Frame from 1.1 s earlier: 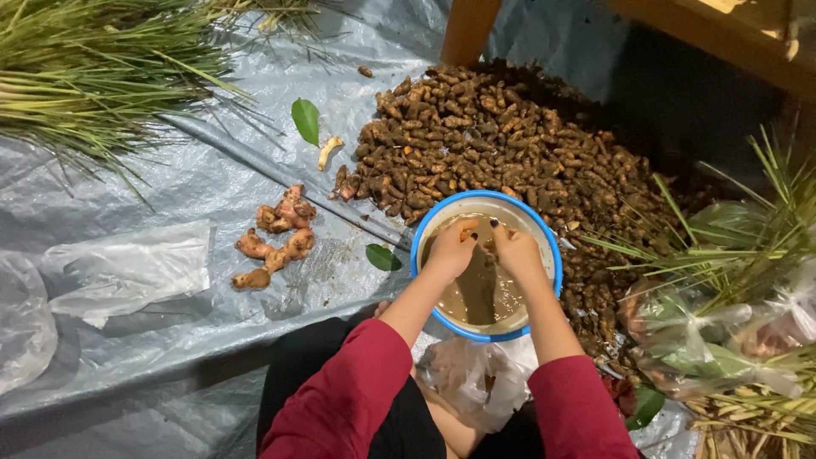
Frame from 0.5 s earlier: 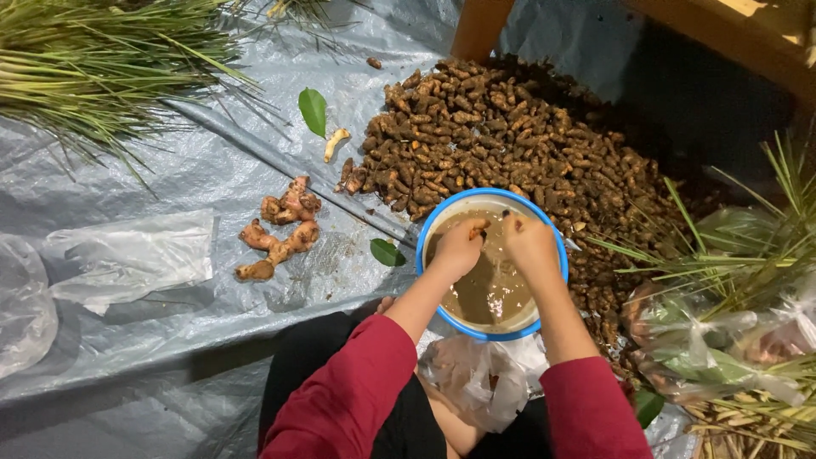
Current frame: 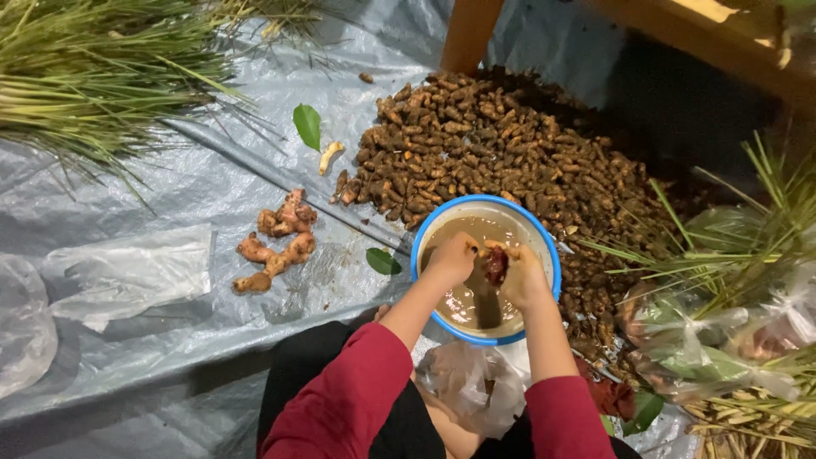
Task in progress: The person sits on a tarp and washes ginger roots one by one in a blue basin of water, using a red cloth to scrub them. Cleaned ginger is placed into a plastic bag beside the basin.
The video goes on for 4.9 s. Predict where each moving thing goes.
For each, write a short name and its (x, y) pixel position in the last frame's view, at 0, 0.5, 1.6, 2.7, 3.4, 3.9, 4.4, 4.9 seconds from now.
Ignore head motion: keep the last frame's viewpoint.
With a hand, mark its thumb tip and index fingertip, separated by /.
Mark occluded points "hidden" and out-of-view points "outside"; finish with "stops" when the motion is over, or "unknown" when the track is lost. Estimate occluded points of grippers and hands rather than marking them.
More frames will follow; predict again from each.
small orange ginger root: (481, 251) (478, 252) (469, 232) (469, 234) (473, 243) (477, 247) (465, 236) (482, 247)
dark red scrubbing cloth: (496, 264) (506, 270) hidden (490, 264) (494, 266) (497, 266) (499, 263) (500, 292)
left hand: (473, 255)/(477, 253) (487, 262)/(485, 253) (484, 238)/(486, 225) (475, 244)/(483, 227) (477, 252)/(475, 246) (491, 259)/(483, 254) (476, 246)/(473, 246) (508, 267)/(497, 246)
right hand: (504, 241)/(488, 242) (508, 248)/(510, 242) (510, 238)/(505, 258) (505, 264)/(507, 280) (483, 271)/(485, 283) (501, 257)/(505, 236) (506, 274)/(509, 246) (503, 284)/(514, 279)

